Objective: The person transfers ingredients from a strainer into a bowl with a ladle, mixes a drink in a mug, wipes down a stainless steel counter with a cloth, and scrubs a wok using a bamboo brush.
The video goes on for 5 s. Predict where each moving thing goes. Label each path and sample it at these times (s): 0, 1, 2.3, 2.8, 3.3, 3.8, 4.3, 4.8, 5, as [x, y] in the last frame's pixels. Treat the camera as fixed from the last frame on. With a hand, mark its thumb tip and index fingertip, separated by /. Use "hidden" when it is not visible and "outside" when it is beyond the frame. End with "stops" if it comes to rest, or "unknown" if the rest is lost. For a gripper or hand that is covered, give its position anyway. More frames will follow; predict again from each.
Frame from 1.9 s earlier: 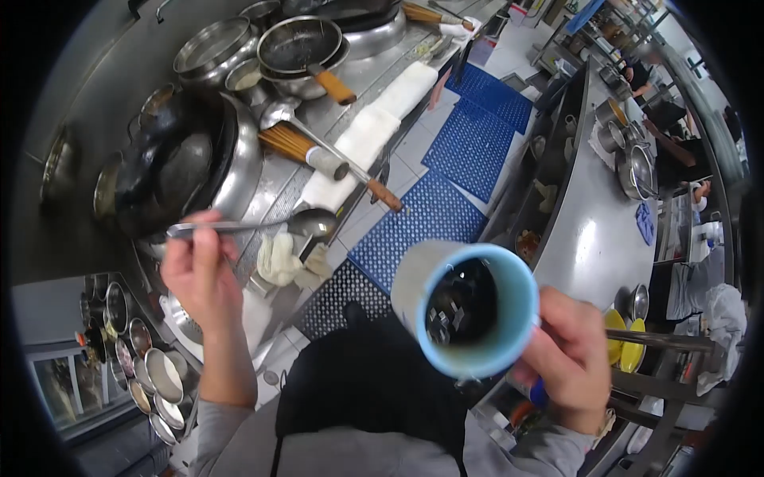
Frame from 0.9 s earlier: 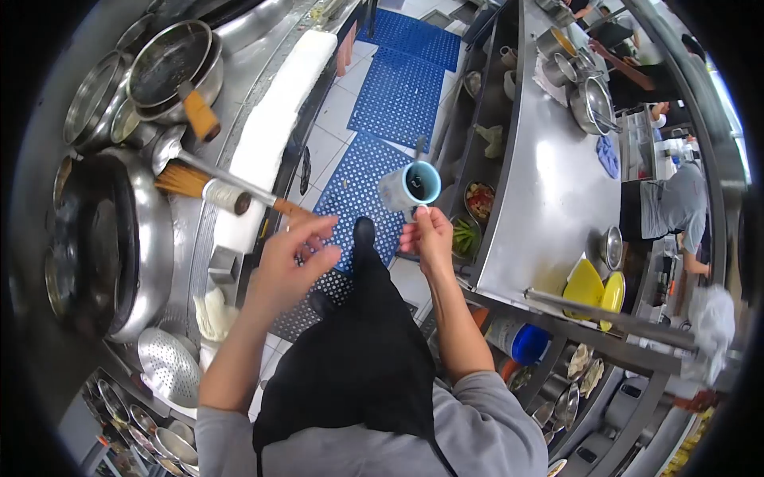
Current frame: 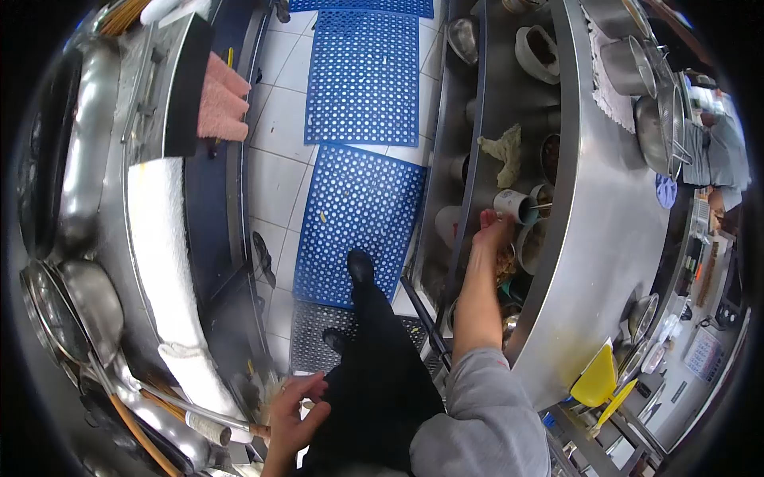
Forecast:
pale yellow wiping cloth: [504, 154] [347, 315] [525, 384] [615, 235] [557, 322] [559, 366] [555, 366] [613, 242] [596, 197]
left hand: [328, 406]/[319, 374] [344, 397]/[335, 369] [501, 457]/[526, 439] [387, 383]/[376, 349] [437, 465]/[443, 437] unknown
right hand: [509, 215]/[504, 212] [366, 335]/[358, 320] [528, 383]/[562, 381] [637, 215]/[652, 223] [529, 338]/[562, 300] [574, 369]/[581, 377] [562, 369]/[567, 385] [628, 220]/[639, 232] [585, 178]/[611, 154]

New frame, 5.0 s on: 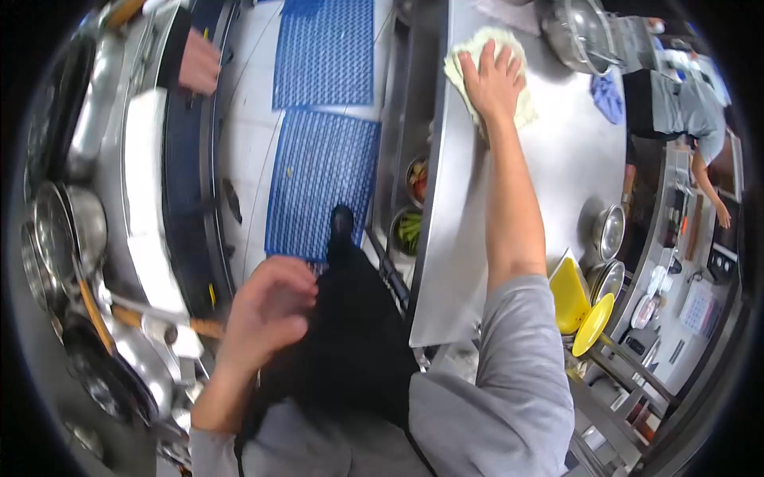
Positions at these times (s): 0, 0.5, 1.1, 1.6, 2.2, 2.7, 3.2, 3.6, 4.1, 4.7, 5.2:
pale yellow wiping cloth: [488, 76] [440, 245] [337, 201] [436, 84] stops
left hand: [309, 332]/[301, 284] [301, 381]/[298, 366] [278, 367]/[277, 365] [271, 345]/[269, 340] [292, 382]/[295, 366] [324, 410]/[326, 406] [334, 395]/[336, 387] [338, 377]/[338, 368] [353, 375]/[354, 366] [359, 374]/[358, 360] [329, 383]/[332, 374]
right hand: [463, 56]/[497, 42] [415, 291]/[431, 286] [320, 202]/[315, 192] [382, 106]/[387, 93] [269, 308]/[268, 301] [248, 344]/[248, 335] [305, 362]/[303, 347] [308, 356]/[291, 338] [336, 342]/[324, 328] [352, 360]/[354, 348] [309, 354]/[306, 337]

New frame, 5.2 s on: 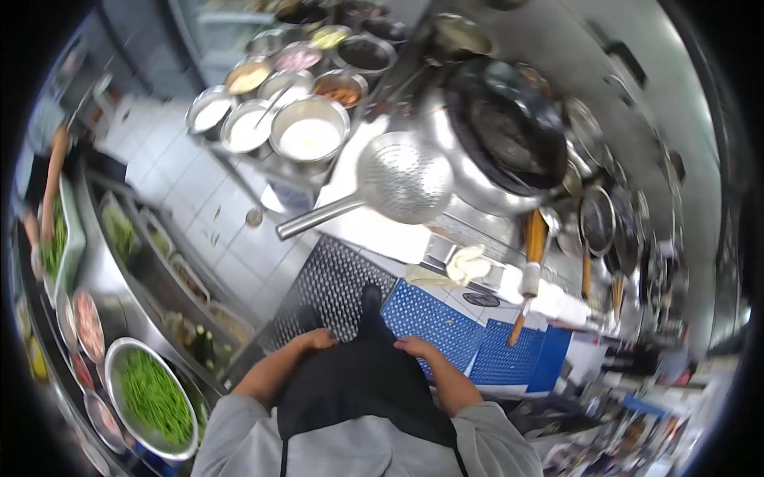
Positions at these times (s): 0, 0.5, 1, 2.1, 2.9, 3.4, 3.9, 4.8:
folded white rag: [468, 265] [468, 265] [468, 265] [468, 265] [483, 269] [387, 262] [414, 231] [385, 199]
long steel ladle with wooden grip: [535, 274] [535, 274] [535, 274] [535, 274] [535, 274] [535, 274] [535, 274] [606, 157]
left hand: [337, 343]/[334, 342] [289, 319]/[285, 319] [316, 334]/[316, 330] [307, 331]/[306, 326] [496, 269]/[494, 243] [407, 243]/[406, 244] [433, 226]/[432, 221] [407, 204]/[393, 177]
right hand: [392, 345]/[396, 341] [412, 333]/[414, 336] [414, 318]/[414, 314] [417, 346]/[418, 346] [495, 300]/[495, 300] [486, 275]/[479, 269] [494, 319]/[501, 318] [599, 179]/[600, 175]

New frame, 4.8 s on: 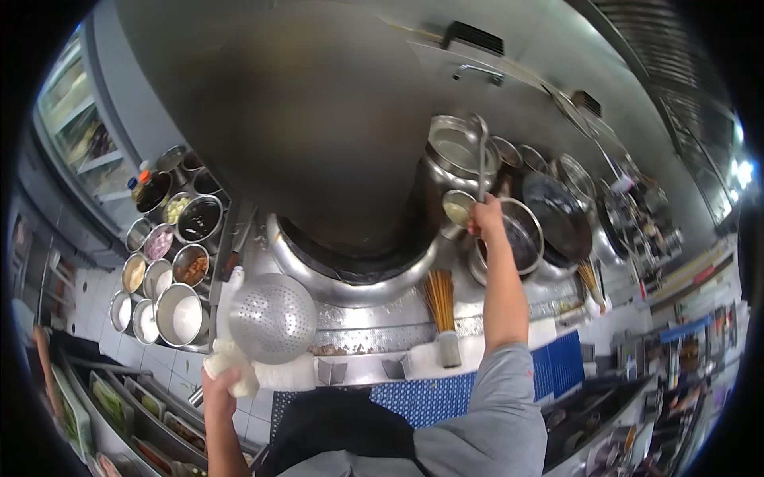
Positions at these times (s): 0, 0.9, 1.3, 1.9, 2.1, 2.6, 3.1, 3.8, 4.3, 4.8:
folded white rag: [232, 366] [224, 400] [234, 415] [255, 413] [238, 411] [221, 411] [239, 412] [202, 364] [219, 362] [213, 388]
long steel ladle with wooden grip: [482, 167] [457, 134] [472, 164] [362, 131] [313, 149] [304, 178] [444, 295] [461, 284] stops
bamboo wok brush: [444, 316] [444, 316] [444, 316] [444, 316] [444, 316] [444, 316] [444, 316] [443, 312] [430, 256] [313, 215]
perforated steel skimmer: [272, 317] [274, 319] [271, 316] [238, 316] [220, 360] [207, 360] [263, 300] [272, 311] stops
left hand: [234, 374]/[227, 349] [230, 403]/[216, 390] [232, 412]/[234, 403] [258, 421]/[241, 405] [243, 419]/[227, 405] [225, 420]/[211, 403] [233, 411]/[238, 394] [209, 377]/[210, 345] [222, 368]/[222, 346] [216, 386]/[209, 366]
right hand: [474, 205]/[475, 198] [455, 164]/[454, 165] [475, 165]/[478, 167] [379, 135]/[355, 141] [326, 153]/[311, 161] [322, 264]/[330, 223] [437, 371]/[453, 343] [442, 360]/[462, 339] [439, 302]/[448, 264] [329, 242]/[330, 220]

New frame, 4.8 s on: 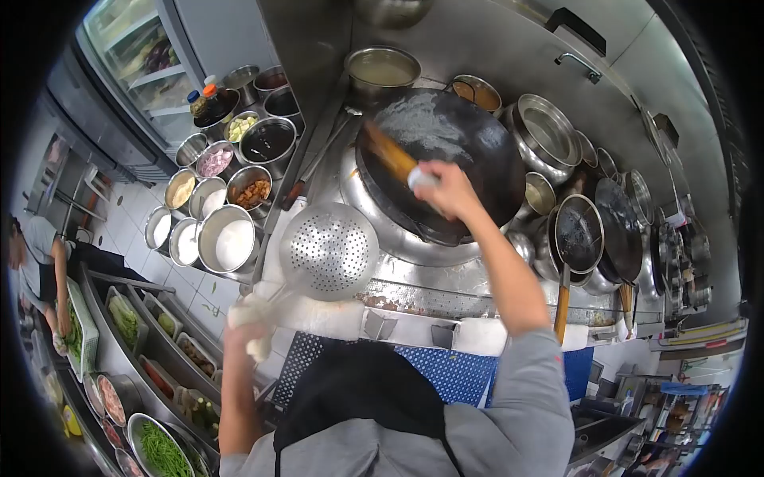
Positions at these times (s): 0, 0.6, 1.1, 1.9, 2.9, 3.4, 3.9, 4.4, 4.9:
folded white rag: [251, 324] [271, 303] [238, 314] [432, 238] [387, 227] [381, 237] [360, 241] [399, 227] [414, 231]
bamboo wok brush: [400, 160] [451, 215] [401, 152] [497, 211] [537, 352] [532, 361] [493, 342] [536, 257] [444, 140]
large black wok: [439, 165] [439, 165] [439, 165] [458, 182] [470, 170] [483, 182] [473, 168] [448, 167] [450, 161]
left hand: [258, 325]/[253, 300] [279, 307]/[274, 280] [247, 326]/[243, 286] [438, 216]/[439, 223] [399, 223]/[396, 217] [389, 237]/[379, 212] [369, 240]/[354, 216] [406, 217]/[394, 211] [424, 220]/[414, 222]
right hand: [421, 192]/[424, 169] [475, 243]/[477, 223] [410, 181]/[418, 165] [501, 246]/[515, 225] [520, 380]/[534, 369] [511, 389]/[525, 378] [465, 373]/[490, 363] [526, 313]/[548, 287] [447, 165]/[459, 148]

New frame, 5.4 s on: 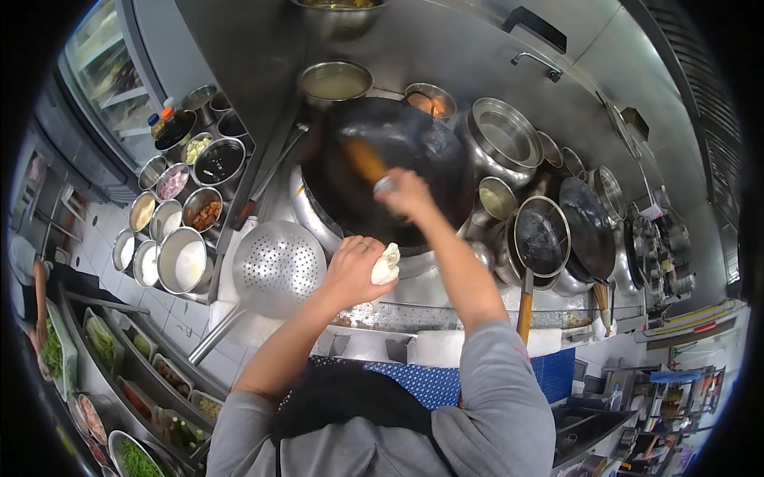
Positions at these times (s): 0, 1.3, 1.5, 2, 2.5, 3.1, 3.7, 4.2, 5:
folded white rag: [386, 265] [380, 264] [380, 263] [381, 264] [383, 265] [364, 265] [244, 336] [269, 325] [374, 349]
bamboo wok brush: [371, 168] [420, 197] [460, 212] [475, 174] [439, 310] [437, 319] stops
mesh strainer with wooden handle: [542, 236] [542, 236] [542, 236] [542, 236] [542, 236] [574, 154] outside [558, 213] [551, 255]
left hand: [392, 280]/[384, 256] [386, 280]/[380, 255] [385, 280]/[379, 256] [386, 280]/[380, 257] [390, 279]/[381, 255] [377, 283]/[371, 250] [260, 342]/[245, 327] [281, 334]/[276, 314] [369, 366]/[376, 335]
right hand: [380, 197]/[390, 179] [429, 218]/[437, 199] [484, 232]/[483, 213] [486, 203]/[494, 190] [436, 351]/[441, 349] [546, 265]/[553, 245] [505, 73]/[514, 39] [517, 307]/[529, 290] [403, 381]/[394, 388]

